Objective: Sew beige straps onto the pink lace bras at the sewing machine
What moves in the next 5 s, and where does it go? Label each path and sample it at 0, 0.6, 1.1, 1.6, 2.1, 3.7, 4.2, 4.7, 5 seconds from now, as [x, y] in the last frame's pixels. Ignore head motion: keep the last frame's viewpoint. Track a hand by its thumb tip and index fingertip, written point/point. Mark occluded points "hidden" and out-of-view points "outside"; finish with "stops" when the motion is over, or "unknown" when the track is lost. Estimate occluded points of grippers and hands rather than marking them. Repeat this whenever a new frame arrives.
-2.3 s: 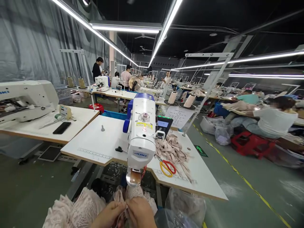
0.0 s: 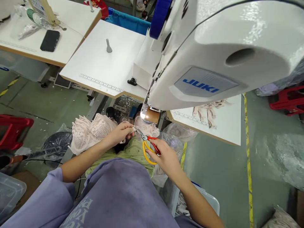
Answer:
red and yellow scissors: [148, 145] [146, 146] [145, 145] [185, 113] [199, 105] stops
pink lace bra: [143, 129] [143, 129] [141, 128] [144, 130] [150, 137] [139, 116] stops
left hand: [135, 131]/[132, 135] [135, 127]/[131, 134] [134, 127]/[130, 134] [138, 125]/[134, 132] [141, 144]/[147, 136] [142, 130]/[148, 113] [142, 129]/[149, 113] [142, 130]/[144, 114] [144, 129]/[147, 113]
right hand: [149, 149]/[148, 142] [146, 152]/[147, 142] [147, 149]/[146, 141] [180, 121]/[184, 114] [163, 129]/[160, 132] unknown

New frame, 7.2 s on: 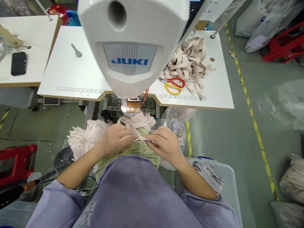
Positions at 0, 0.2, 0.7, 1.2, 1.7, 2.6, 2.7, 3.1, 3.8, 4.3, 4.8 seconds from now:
pink lace bra: [136, 127] [134, 127] [136, 128] [141, 137] [154, 121] [122, 150] [138, 160] [145, 143] [137, 139] [137, 139] [139, 121]
beige strap: hidden hidden hidden hidden hidden hidden hidden hidden [182, 92] [147, 121] [143, 105]
left hand: [135, 138]/[134, 140] [136, 142]/[137, 142] [133, 142]/[137, 144] [141, 147]/[135, 130] [128, 123]/[130, 120] [115, 146]/[115, 148] [134, 140]/[133, 143] [142, 131]/[139, 138] [126, 127]/[131, 125] [146, 134]/[147, 142] [128, 112]/[130, 107]

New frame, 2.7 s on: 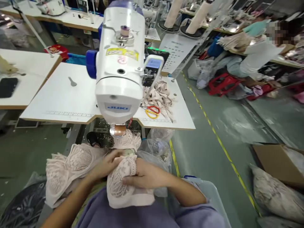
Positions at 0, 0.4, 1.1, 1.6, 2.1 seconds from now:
pink lace bra: [125, 182] [132, 165] [125, 160] [124, 160] [126, 143]
beige strap: hidden hidden [155, 121] [132, 143] [129, 129]
left hand: [122, 161]/[120, 165] [129, 153]/[126, 161] [115, 149]/[119, 147] [132, 154]/[134, 163] [116, 135]/[119, 131]
right hand: [127, 183]/[125, 190] [151, 104]/[152, 109] [155, 108]/[152, 110] [130, 142]/[130, 137] [129, 127]/[129, 128]

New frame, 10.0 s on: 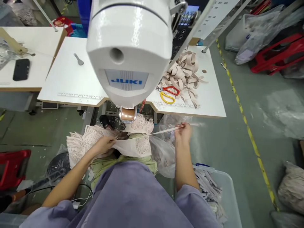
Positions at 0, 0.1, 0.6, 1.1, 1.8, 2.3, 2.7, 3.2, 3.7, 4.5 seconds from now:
pink lace bra: [135, 143] [135, 139] [134, 139] [131, 143] [132, 143] [127, 146] [133, 142] [130, 143] [128, 142] [131, 142]
beige strap: hidden [169, 130] [139, 135] [131, 143] [132, 139] [131, 143] [126, 146] [126, 136] [127, 135] [133, 133]
left hand: [117, 141]/[113, 143] [113, 134]/[112, 135] [124, 134]/[128, 131] [128, 142]/[130, 143] [129, 141]/[128, 145] [124, 141]/[126, 142] [124, 142]/[127, 143] [125, 134]/[125, 136] [123, 132]/[123, 136] [127, 136]/[129, 136]

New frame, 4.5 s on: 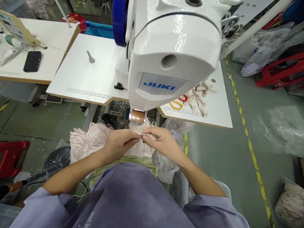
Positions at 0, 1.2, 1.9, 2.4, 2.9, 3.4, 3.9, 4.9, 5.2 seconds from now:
pink lace bra: [141, 144] [142, 136] [139, 136] [142, 135] [146, 130] [147, 129] [149, 128] [137, 146] [118, 143]
beige strap: [143, 136] [142, 118] [140, 119] [142, 117] hidden hidden hidden [143, 126] [113, 126]
left hand: [138, 138]/[140, 138] [130, 124]/[135, 121] [126, 121]/[135, 120] [131, 124]/[138, 119] [130, 122]/[136, 117] [129, 123]/[136, 117] [131, 124]/[138, 114] unknown
right hand: [143, 137]/[140, 138] [142, 119]/[144, 125] [143, 119]/[140, 116] [145, 122]/[146, 113] [147, 115]/[147, 116] [147, 113]/[144, 114] [147, 112]/[146, 107] [136, 142]/[137, 147] [112, 131]/[109, 126]

